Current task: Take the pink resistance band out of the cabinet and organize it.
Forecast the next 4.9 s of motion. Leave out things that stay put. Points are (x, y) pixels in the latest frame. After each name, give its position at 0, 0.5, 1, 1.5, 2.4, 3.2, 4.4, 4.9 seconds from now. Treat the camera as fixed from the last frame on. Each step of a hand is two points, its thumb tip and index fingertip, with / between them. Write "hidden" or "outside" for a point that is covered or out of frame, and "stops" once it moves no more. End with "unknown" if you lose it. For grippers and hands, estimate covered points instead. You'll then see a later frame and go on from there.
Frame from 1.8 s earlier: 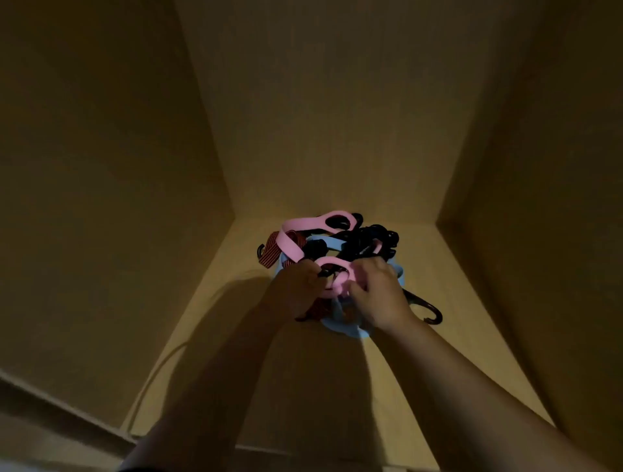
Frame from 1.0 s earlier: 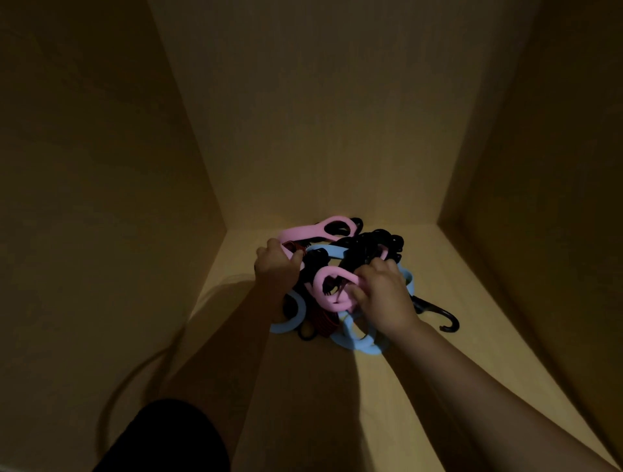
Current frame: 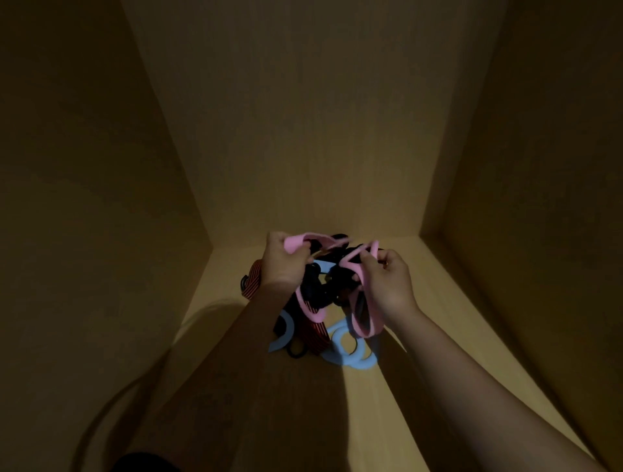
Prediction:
pink resistance bands: (346, 268) (345, 302) (327, 329) (353, 296) (333, 283) (305, 203) (334, 165) (340, 179)
left hand: (305, 246)/(295, 239) (350, 330)/(338, 293) (311, 279)/(332, 281) (310, 296)/(320, 282) (335, 288)/(341, 267) (298, 150)/(316, 145) (305, 73)/(323, 65) (305, 82)/(322, 73)
right hand: (363, 246)/(361, 258) (344, 268)/(350, 267) (321, 334)/(315, 310) (369, 279)/(357, 272) (343, 254)/(343, 267) (310, 185)/(313, 198) (319, 190)/(321, 184) (313, 202)/(335, 188)

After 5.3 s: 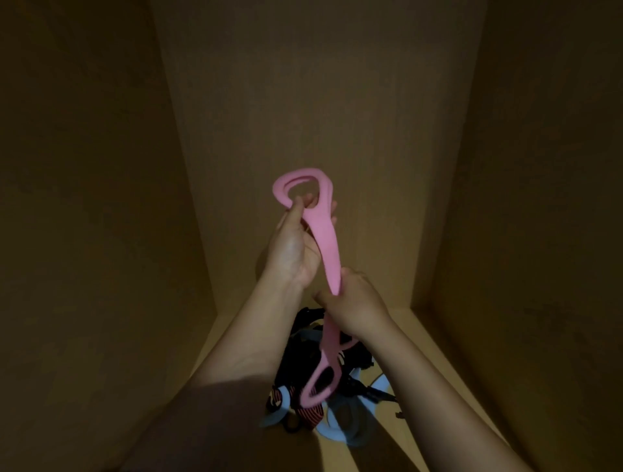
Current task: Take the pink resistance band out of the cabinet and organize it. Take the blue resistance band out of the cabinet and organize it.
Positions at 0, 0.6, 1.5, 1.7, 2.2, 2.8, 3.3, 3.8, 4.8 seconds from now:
pink resistance bands: (334, 277) (341, 278) (395, 324) (448, 378) (507, 443) outside (499, 468) stops
blue resistance bands: (346, 414) (346, 414) (346, 414) (346, 414) (346, 414) (346, 414) (346, 414) (367, 385) (375, 349)
black hooked bungee cords: (307, 355) (307, 355) (307, 355) (307, 355) (307, 355) (307, 355) (307, 355) (355, 352) (353, 364)
left hand: (304, 198)/(319, 192) (322, 195)/(336, 188) (373, 304)/(354, 328) (416, 344)/(435, 313) (482, 413)/(494, 396) (461, 430)/(456, 421) (387, 391)/(381, 378) (351, 376)/(338, 387) (355, 357)/(347, 347)
right hand: (314, 288)/(326, 292) (316, 293)/(323, 297) (384, 277)/(397, 261) (409, 309)/(415, 304) (469, 370)/(465, 344) (476, 399)/(472, 382) (403, 360)/(399, 360) (379, 380)/(386, 368) (387, 328)/(389, 318)

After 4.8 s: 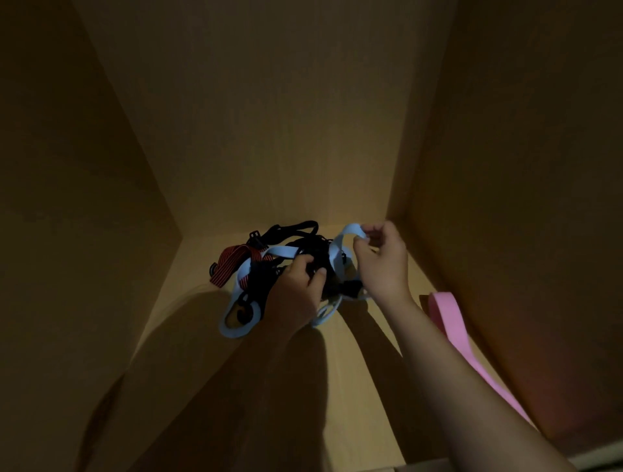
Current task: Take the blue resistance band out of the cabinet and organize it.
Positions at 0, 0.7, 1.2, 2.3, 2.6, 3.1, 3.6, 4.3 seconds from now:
blue resistance bands: (341, 253) (297, 260) (287, 276) (373, 294) (348, 297) (302, 288) (273, 284) (263, 243)
red striped band with hooks: (234, 261) (234, 261) (234, 261) (234, 261) (234, 261) (234, 261) (234, 261) (262, 257)
black hooked bungee cords: (307, 263) (274, 309) (247, 327) (277, 288) (274, 288) (270, 318) stops
left hand: (324, 265)/(317, 257) (295, 233)/(307, 241) (299, 279)/(302, 282) (296, 313)/(291, 311) (311, 321)/(304, 293) (241, 278)/(246, 290) (237, 284)/(231, 292) (226, 222)/(238, 228)
right hand: (357, 234)/(359, 224) (300, 225)/(298, 226) (296, 237)/(288, 242) (379, 251)/(370, 253) (348, 254)/(339, 257) (293, 263)/(290, 271) (266, 277)/(259, 285) (250, 222)/(255, 232)

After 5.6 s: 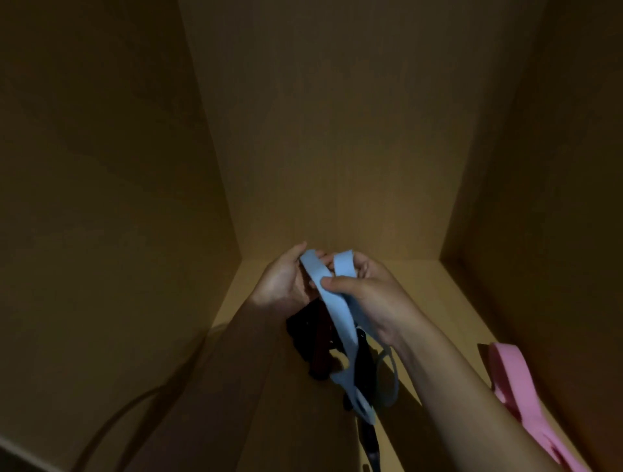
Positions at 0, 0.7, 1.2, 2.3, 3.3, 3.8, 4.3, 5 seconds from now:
blue resistance bands: (337, 302) (354, 323) (347, 334) (339, 308) (346, 201) (346, 217) (337, 219) (270, 330)
left hand: (309, 243)/(331, 255) (339, 264)/(367, 290) (347, 292)/(364, 292) (343, 260)/(362, 278) (344, 86)/(368, 86) (336, 97)/(364, 103) (304, 121)/(327, 123) (251, 293)/(246, 307)
right hand: (319, 279)/(318, 260) (347, 301)/(337, 310) (372, 275)/(361, 290) (357, 259)/(348, 279) (347, 170)/(336, 197) (347, 185)/(348, 201) (322, 233)/(335, 241) (246, 273)/(269, 278)

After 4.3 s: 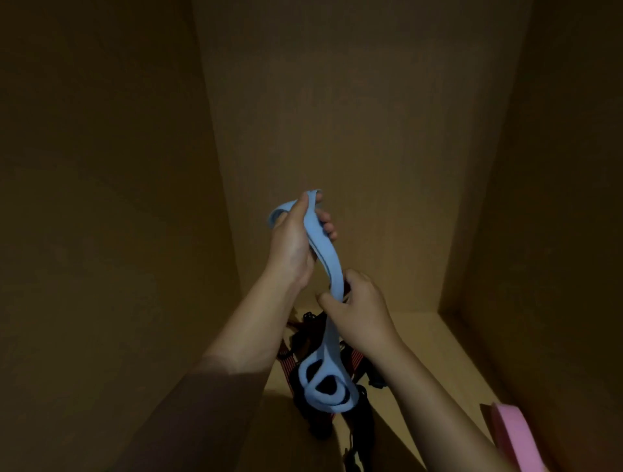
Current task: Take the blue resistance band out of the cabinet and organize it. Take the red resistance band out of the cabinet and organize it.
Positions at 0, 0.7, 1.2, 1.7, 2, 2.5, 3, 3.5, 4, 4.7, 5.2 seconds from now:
blue resistance bands: (333, 277) (220, 403) (180, 446) (170, 452) outside outside (221, 434) stops
red striped band with hooks: (290, 368) (290, 368) (290, 368) (290, 368) (290, 368) (290, 368) (290, 368) (307, 326) (291, 291) (314, 241) (292, 239)
left hand: (306, 193)/(326, 195) (252, 344)/(246, 357) (239, 381)/(248, 397) (231, 385)/(237, 404) (233, 416)/(225, 421) (248, 389)/(240, 366) (312, 362)/(312, 350) (344, 391)/(332, 378) (331, 269)/(333, 287) (329, 192)/(323, 203) (331, 183)/(329, 194)
right hand: (320, 289)/(332, 298) (249, 325)/(270, 331) (232, 353)/(237, 364) (232, 360)/(250, 350) (226, 399)/(229, 389) (253, 380)/(251, 373) (334, 346)/(351, 343) (333, 354)/(349, 338) (339, 295)/(336, 265) (346, 195)/(333, 201) (332, 188)/(322, 184)

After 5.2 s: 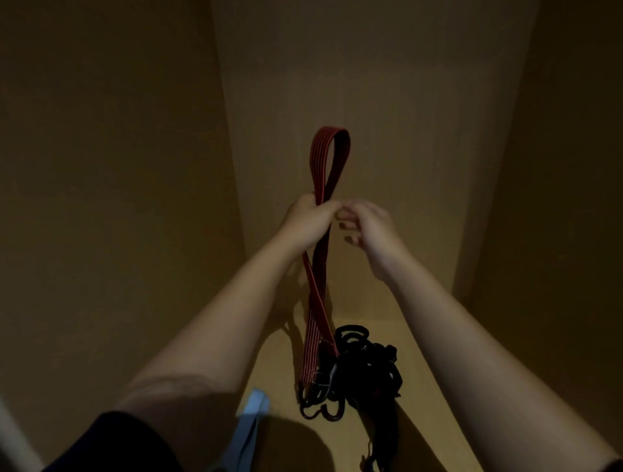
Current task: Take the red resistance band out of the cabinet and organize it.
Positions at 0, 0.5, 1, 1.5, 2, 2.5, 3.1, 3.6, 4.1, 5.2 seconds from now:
red striped band with hooks: (319, 248) (327, 244) (344, 256) (332, 258) (322, 272) (319, 303) (318, 343) (306, 334) (303, 262) (328, 287)
black hooked bungee cords: (362, 372) (362, 372) (362, 372) (362, 372) (359, 372) (360, 378) (340, 387) stops
left hand: (344, 197)/(342, 208) (336, 171)/(335, 177) (347, 224)/(330, 236) (344, 251)/(341, 252) (326, 258)/(320, 259) (326, 309)/(321, 309) (328, 348)/(326, 346) (299, 293)/(308, 310) (273, 255)/(273, 262) (350, 285)/(349, 268)
right hand: (344, 201)/(334, 198) (326, 273)/(325, 290) (365, 232)/(351, 224) (357, 268)/(351, 260) (349, 318)/(352, 331) (352, 337)/(347, 338) (331, 342)/(325, 344) (322, 305)/(326, 307) (322, 252)/(321, 235) (316, 231)/(321, 221)

